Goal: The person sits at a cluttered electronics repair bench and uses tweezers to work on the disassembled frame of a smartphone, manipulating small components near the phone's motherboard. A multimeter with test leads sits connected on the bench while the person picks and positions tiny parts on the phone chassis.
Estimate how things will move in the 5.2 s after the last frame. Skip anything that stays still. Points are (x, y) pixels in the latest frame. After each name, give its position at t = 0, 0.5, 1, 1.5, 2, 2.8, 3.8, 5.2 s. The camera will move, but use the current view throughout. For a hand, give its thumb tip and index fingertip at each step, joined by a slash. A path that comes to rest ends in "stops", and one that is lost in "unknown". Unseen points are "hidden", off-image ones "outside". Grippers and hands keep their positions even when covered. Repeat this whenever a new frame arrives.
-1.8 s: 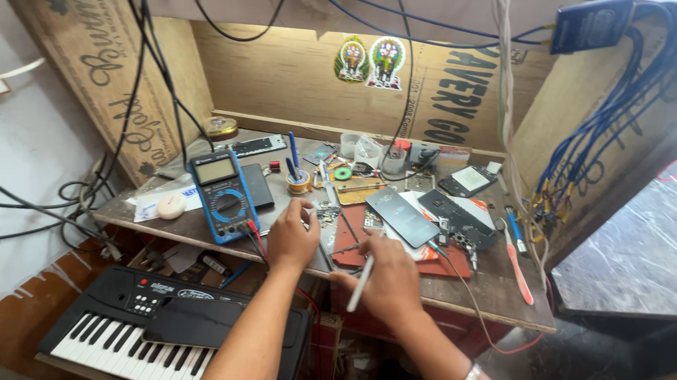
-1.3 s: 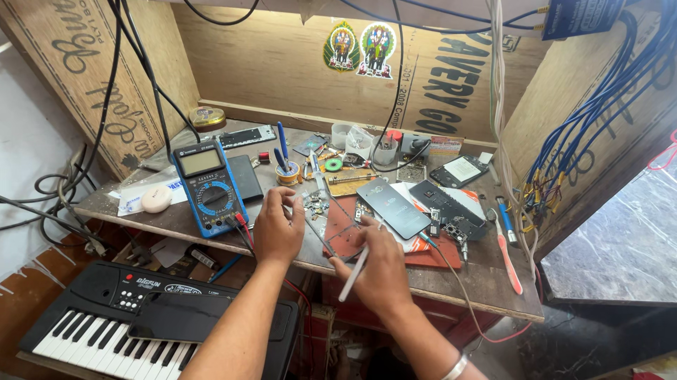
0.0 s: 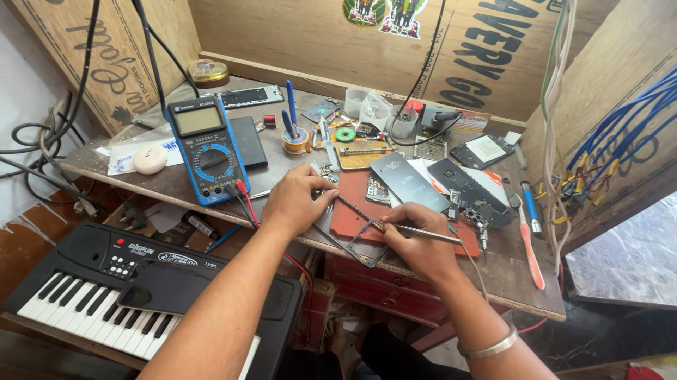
metal tweezers: (419, 232) (410, 232) (410, 232) (408, 226) (403, 228) (408, 224) (400, 221) (411, 218)
right hand: (386, 225)/(387, 219) (380, 224)/(381, 219) (376, 224)/(379, 216) (374, 223)/(378, 221) (370, 222)/(374, 216) (371, 220)/(376, 215) (364, 219)/(370, 215) (370, 213)/(376, 213)

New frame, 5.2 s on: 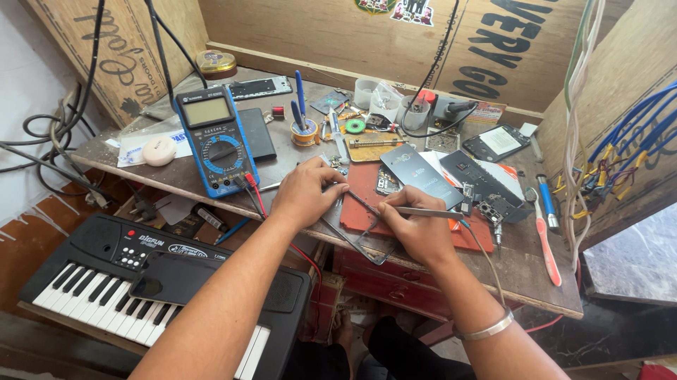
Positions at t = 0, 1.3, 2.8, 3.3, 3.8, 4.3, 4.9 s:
metal tweezers: (421, 212) (410, 216) (418, 222) (410, 221) (414, 218) (419, 216) (409, 216)

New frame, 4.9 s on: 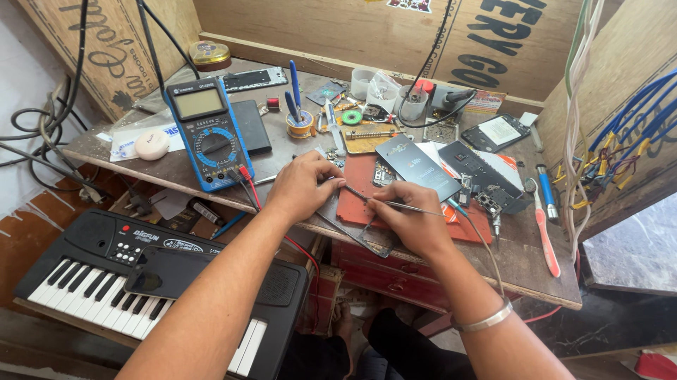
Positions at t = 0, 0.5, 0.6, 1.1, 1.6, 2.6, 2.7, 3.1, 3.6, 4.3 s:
metal tweezers: (407, 208) (411, 208) (417, 206) (397, 210) (402, 214) (414, 210) (425, 204) (410, 211) (420, 212) (431, 224)
right hand: (373, 204)/(377, 199) (374, 202)/(379, 200) (376, 202)/(381, 200) (370, 204)/(377, 198) (371, 206)/(378, 201) (376, 201)/(383, 199) (384, 190)/(385, 184) (373, 200)/(391, 196) (378, 193)/(394, 196) (381, 198)/(400, 198)

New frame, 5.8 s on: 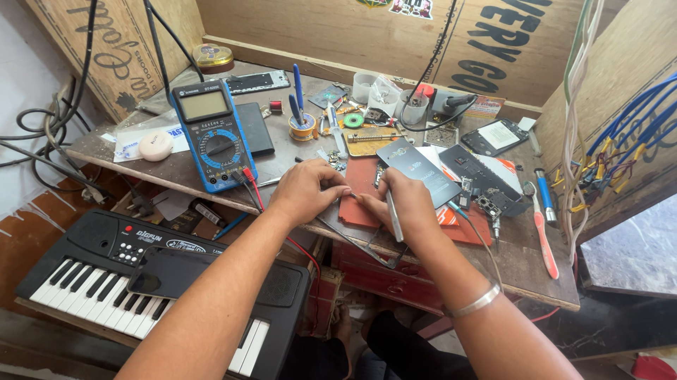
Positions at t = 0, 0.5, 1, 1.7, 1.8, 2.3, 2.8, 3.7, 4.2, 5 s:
metal tweezers: (392, 212) (394, 214) (437, 212) (432, 228) (432, 230) (407, 212) (405, 204) (414, 202) (415, 202) (405, 194)
right hand: (361, 200)/(385, 194) (360, 200)/(386, 196) (409, 176)/(393, 186) (394, 221)/(398, 216) (394, 221)/(398, 216) (371, 207)/(376, 203) (371, 205)/(375, 203) (371, 206)/(374, 204) (372, 207)/(374, 203) (367, 204)/(368, 200)

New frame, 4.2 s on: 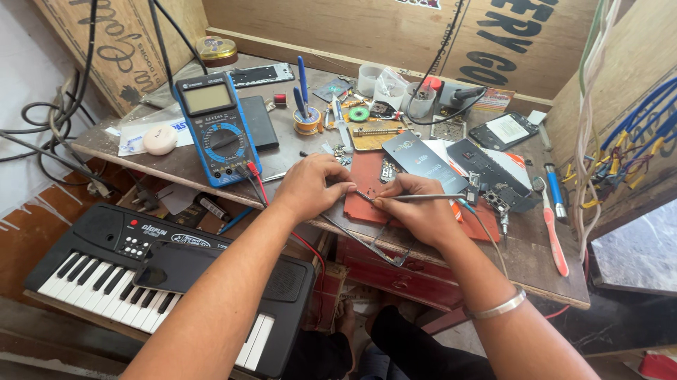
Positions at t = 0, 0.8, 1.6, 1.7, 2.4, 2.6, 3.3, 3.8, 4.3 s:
metal tweezers: (421, 197) (410, 189) (414, 195) (412, 195) (402, 192) (424, 195) (412, 195) (423, 193) (423, 190)
left hand: (353, 188)/(346, 183) (352, 190)/(347, 184) (353, 189)/(348, 184) (352, 189)/(347, 183) (351, 189)/(346, 184) (351, 189)/(347, 185) (351, 179)/(349, 170) (372, 191)/(363, 185) (372, 281)/(349, 271)
right hand: (377, 202)/(379, 198) (372, 199)/(373, 195) (373, 200)/(376, 197) (370, 198)/(374, 196) (365, 198)/(369, 194) (379, 193)/(385, 191) (379, 194)/(384, 188) (382, 199)/(386, 191) (382, 193)/(388, 184)

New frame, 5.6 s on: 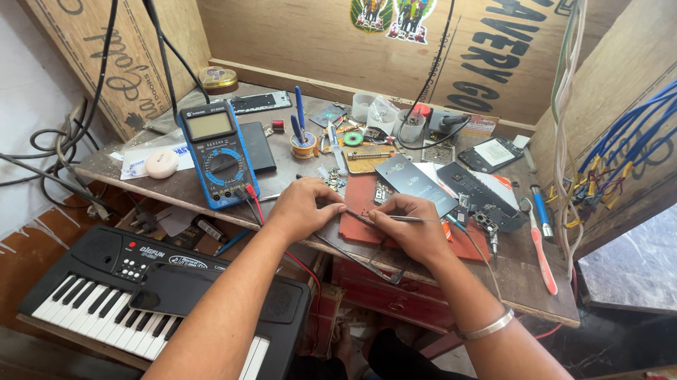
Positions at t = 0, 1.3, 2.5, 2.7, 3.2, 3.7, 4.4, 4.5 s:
metal tweezers: (400, 217) (413, 209) (399, 206) (400, 199) (402, 210) (397, 213) (389, 206) (387, 212)
right hand: (371, 215)/(374, 216) (369, 213)/(371, 211) (363, 217)/(366, 214) (364, 213)/(367, 213) (364, 215)/(368, 215) (363, 217)/(368, 214) stops

